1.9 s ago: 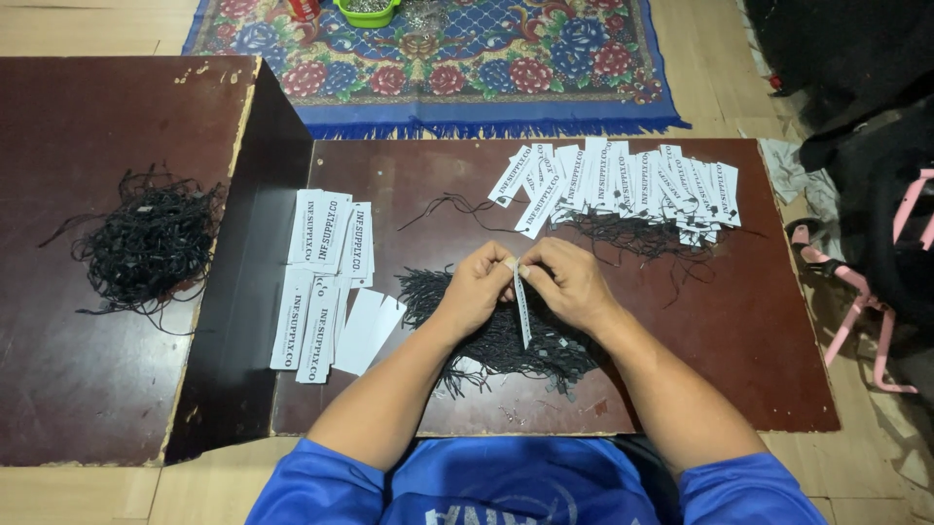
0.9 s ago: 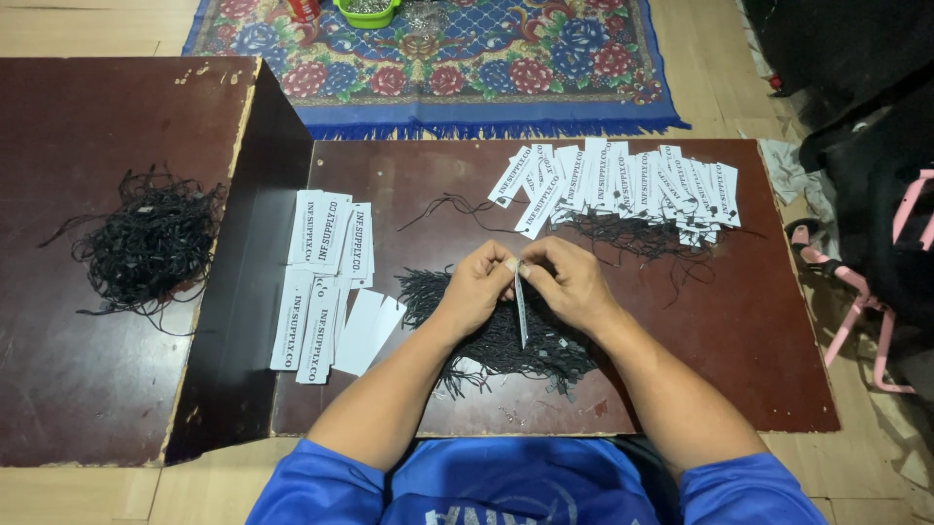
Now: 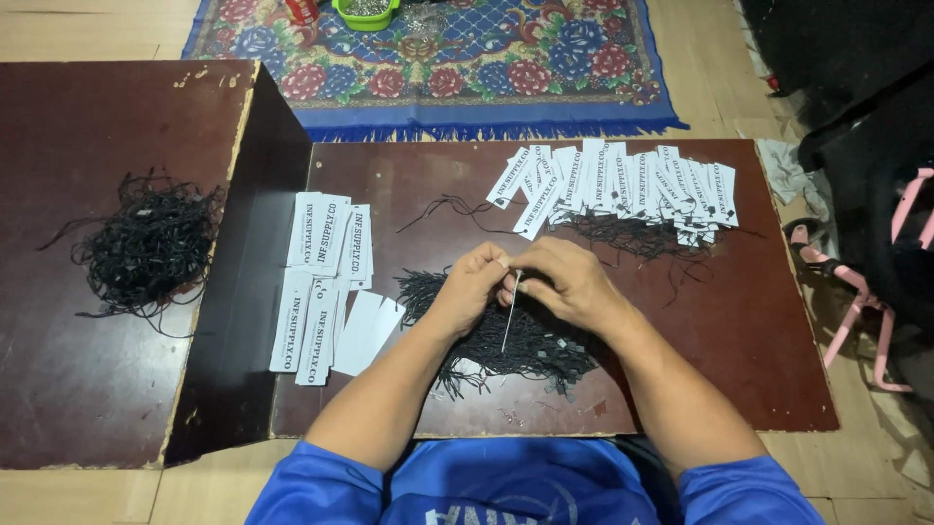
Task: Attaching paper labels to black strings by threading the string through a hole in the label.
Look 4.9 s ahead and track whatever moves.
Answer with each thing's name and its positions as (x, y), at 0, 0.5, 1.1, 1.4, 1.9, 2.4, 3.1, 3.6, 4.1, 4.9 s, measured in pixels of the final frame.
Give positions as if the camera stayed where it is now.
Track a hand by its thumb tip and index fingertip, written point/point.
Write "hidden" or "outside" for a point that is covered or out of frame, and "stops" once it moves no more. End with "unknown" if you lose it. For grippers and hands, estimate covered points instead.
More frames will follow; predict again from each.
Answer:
white printed paper label: (511, 311) (515, 242) (555, 195) (552, 194) (552, 193) (568, 185) (666, 155) (655, 169) (646, 175) (644, 181)
thin black string: (514, 273) (520, 263) (524, 249) (526, 251) (536, 248) (562, 251) (634, 228) (639, 232) hidden hidden
left hand: (509, 257)/(512, 266) (489, 245)/(490, 250) (490, 244)/(489, 245) (504, 268)/(495, 269) (504, 259)/(495, 270) (503, 257)/(497, 265) (493, 245)/(500, 246) (487, 245)/(490, 249) (482, 240)/(484, 248) (459, 231)/(461, 227)
right hand: (516, 281)/(508, 266) (545, 249)/(549, 248) (571, 225)/(573, 230) (566, 228)/(567, 229) (569, 227)/(571, 228) (580, 220)/(581, 222) (657, 195)/(672, 184) (666, 202)/(672, 189) (652, 203)/(655, 194) (557, 264)/(557, 259)

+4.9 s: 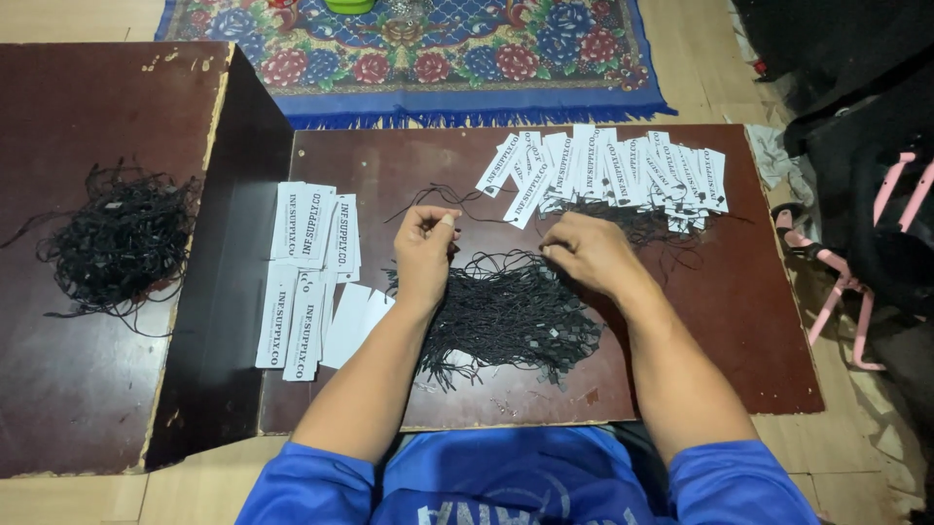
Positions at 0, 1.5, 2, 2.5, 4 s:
thin black string: (534, 254) (536, 260) (538, 242) (545, 223) (508, 252)
left hand: (449, 221)/(451, 216) (531, 286)/(534, 273) (509, 263)/(511, 259) (489, 244)/(491, 247) (508, 257)/(501, 264)
right hand: (548, 253)/(549, 248) (545, 254)/(538, 250) (570, 233)/(566, 220) (602, 217)/(602, 198) (514, 264)/(510, 259)

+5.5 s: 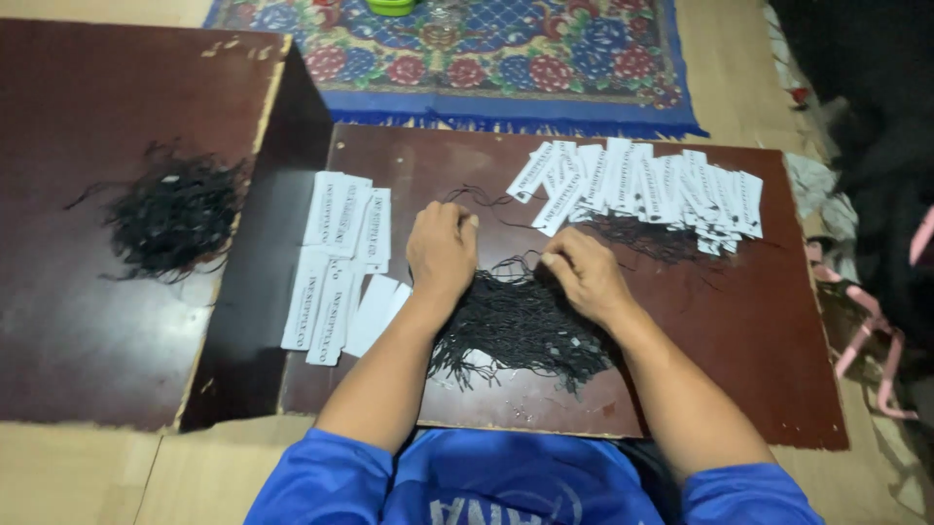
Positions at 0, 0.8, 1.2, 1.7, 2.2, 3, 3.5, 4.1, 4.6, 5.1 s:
white printed paper label: (350, 214) (351, 198) (337, 178) (440, 208) (534, 256) (532, 262) (536, 269) (525, 280) (525, 297) (510, 302)
thin black string: (525, 258) (529, 256) (529, 257) (531, 255) (553, 256) (551, 252) (547, 250) (544, 254) (537, 257) (530, 258)
left hand: (473, 222)/(463, 220) (352, 222)/(332, 215) (333, 201)/(332, 213) (432, 212)/(430, 197) (525, 269)/(534, 238) (526, 263)/(542, 234) (533, 286)/(541, 249) (532, 265)/(543, 246) (532, 263)/(539, 254) (527, 259)/(531, 260)

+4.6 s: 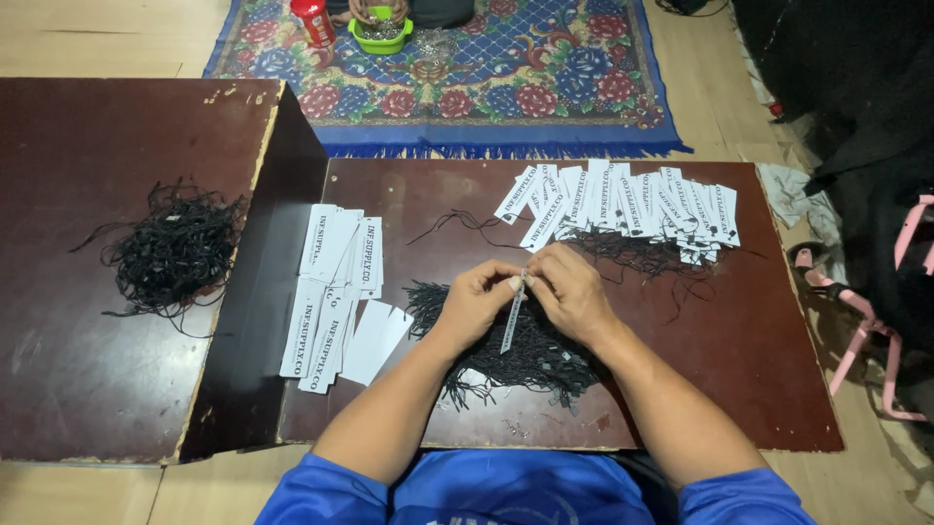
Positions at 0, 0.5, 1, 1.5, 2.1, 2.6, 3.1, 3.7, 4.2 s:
right hand: (526, 272)/(532, 278) (520, 282)/(525, 285) (520, 283)/(526, 284) (522, 282)/(523, 282) (521, 282)/(522, 283) (524, 282)/(523, 283) (523, 281)/(522, 284) (520, 286)/(505, 274) (525, 292)/(518, 284)

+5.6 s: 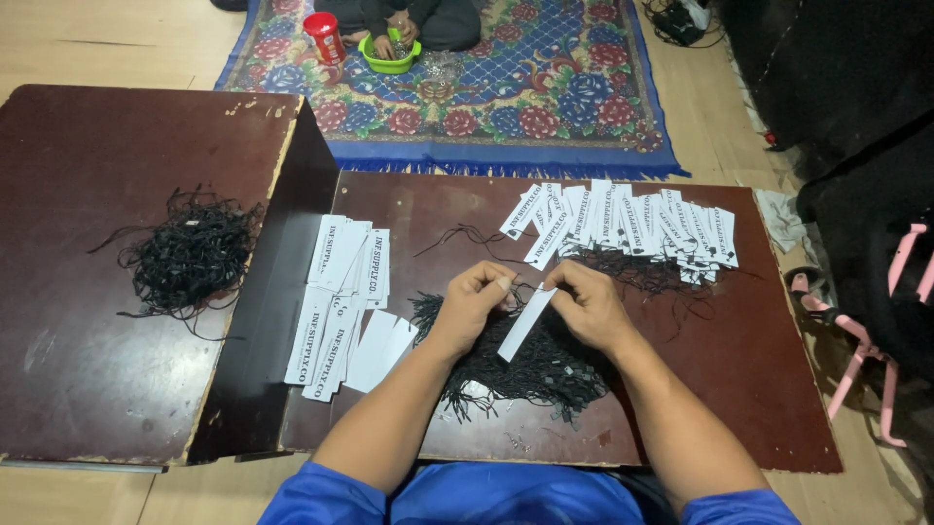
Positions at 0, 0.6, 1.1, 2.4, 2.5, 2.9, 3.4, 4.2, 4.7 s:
white printed paper label: (527, 322) (523, 315) (537, 257) (729, 214) (735, 214) (723, 236) stops
thin black string: (525, 284) (519, 289) (520, 282) (692, 295) (692, 295) hidden hidden hidden hidden
left hand: (509, 280)/(508, 292) (492, 268)/(490, 276) (480, 262)/(478, 268) (525, 307)/(526, 303) (525, 306)/(526, 302) (522, 303)/(525, 301) (512, 290)/(513, 290) (537, 328)/(541, 303) (529, 304)/(528, 272)
right hand: (554, 290)/(546, 291) (555, 293)/(551, 288) (557, 279)/(559, 278) (741, 245)/(740, 234) (747, 243)/(749, 232) (670, 246)/(662, 235) (586, 310)/(586, 303) (581, 309)/(583, 305) (585, 302)/(583, 300)

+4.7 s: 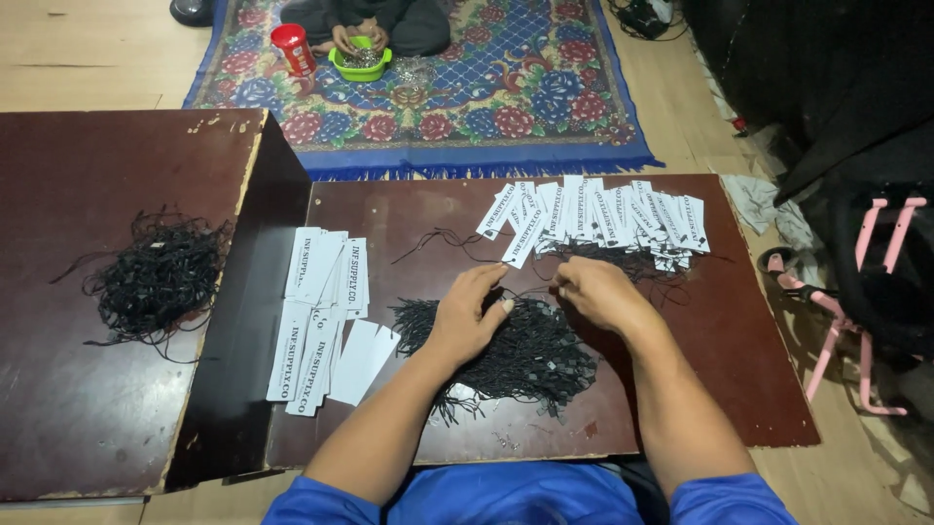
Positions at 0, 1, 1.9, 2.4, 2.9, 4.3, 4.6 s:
thin black string: (534, 289) (522, 268) (513, 286) (523, 284) (501, 296) (500, 296) (492, 287)
left hand: (508, 302)/(506, 271) (483, 284)/(486, 287) (497, 291)/(495, 294) (494, 289)/(492, 290) (499, 295)/(502, 284) (490, 285)/(497, 270) (475, 274)/(477, 265)
right hand: (564, 296)/(562, 294) (570, 263)/(559, 259) (529, 286)/(525, 290) (558, 272)/(555, 276) (502, 301)/(491, 285) (509, 295)/(510, 298) (509, 294)/(509, 297)

